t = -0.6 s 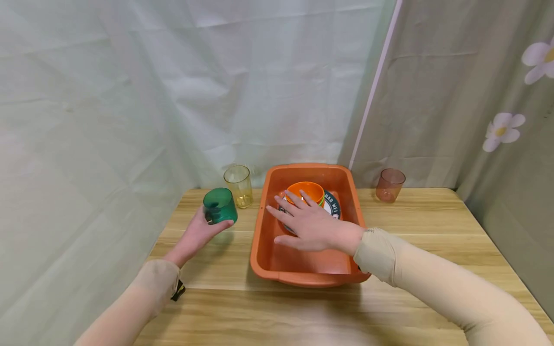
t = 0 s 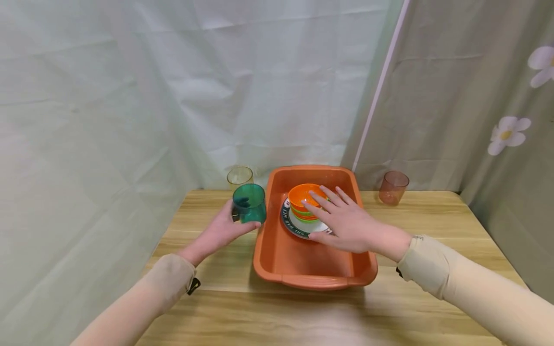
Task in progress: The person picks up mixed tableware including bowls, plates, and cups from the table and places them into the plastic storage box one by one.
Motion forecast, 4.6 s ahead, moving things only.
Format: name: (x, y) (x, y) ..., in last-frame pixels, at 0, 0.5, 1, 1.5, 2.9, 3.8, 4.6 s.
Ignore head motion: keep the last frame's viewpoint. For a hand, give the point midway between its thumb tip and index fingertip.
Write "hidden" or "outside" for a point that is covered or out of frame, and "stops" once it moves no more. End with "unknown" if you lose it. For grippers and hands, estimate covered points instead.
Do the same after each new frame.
teal translucent cup: (249, 205) (285, 213) (310, 219) (311, 218) (305, 226) (279, 246) (275, 248)
left hand: (244, 211) (283, 222) (309, 226) (309, 225) (290, 235) (246, 246) unknown
right hand: (297, 219) (330, 219) (349, 223) (333, 218) (301, 226) (278, 251) (276, 256)

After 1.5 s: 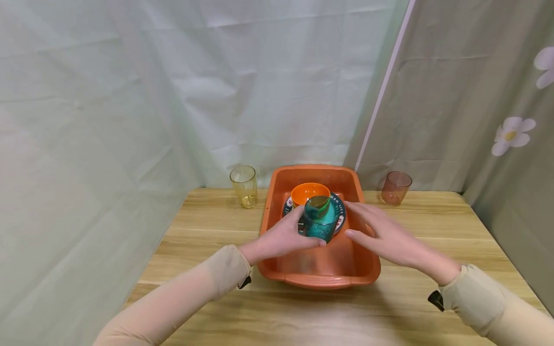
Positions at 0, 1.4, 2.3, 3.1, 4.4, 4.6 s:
teal translucent cup: (319, 218) (314, 226) (285, 245) (281, 248) (275, 242) (275, 242)
left hand: (313, 224) (293, 234) (249, 245) unknown
right hand: (337, 218) (304, 226) (281, 250) (279, 255) (327, 253) unknown

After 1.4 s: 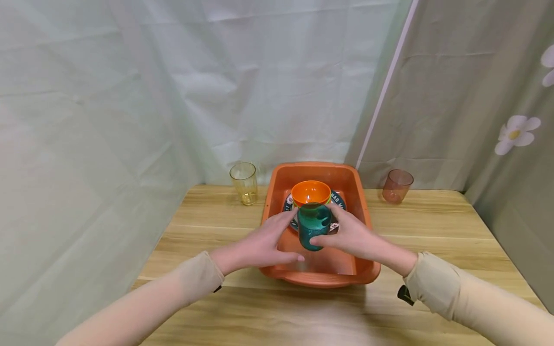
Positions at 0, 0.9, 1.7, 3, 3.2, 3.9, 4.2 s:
teal translucent cup: (313, 227) (284, 245) (281, 248) (274, 244) stops
left hand: (293, 233) (249, 244) unknown
right hand: (304, 224) (281, 248) (278, 253) (327, 252) unknown

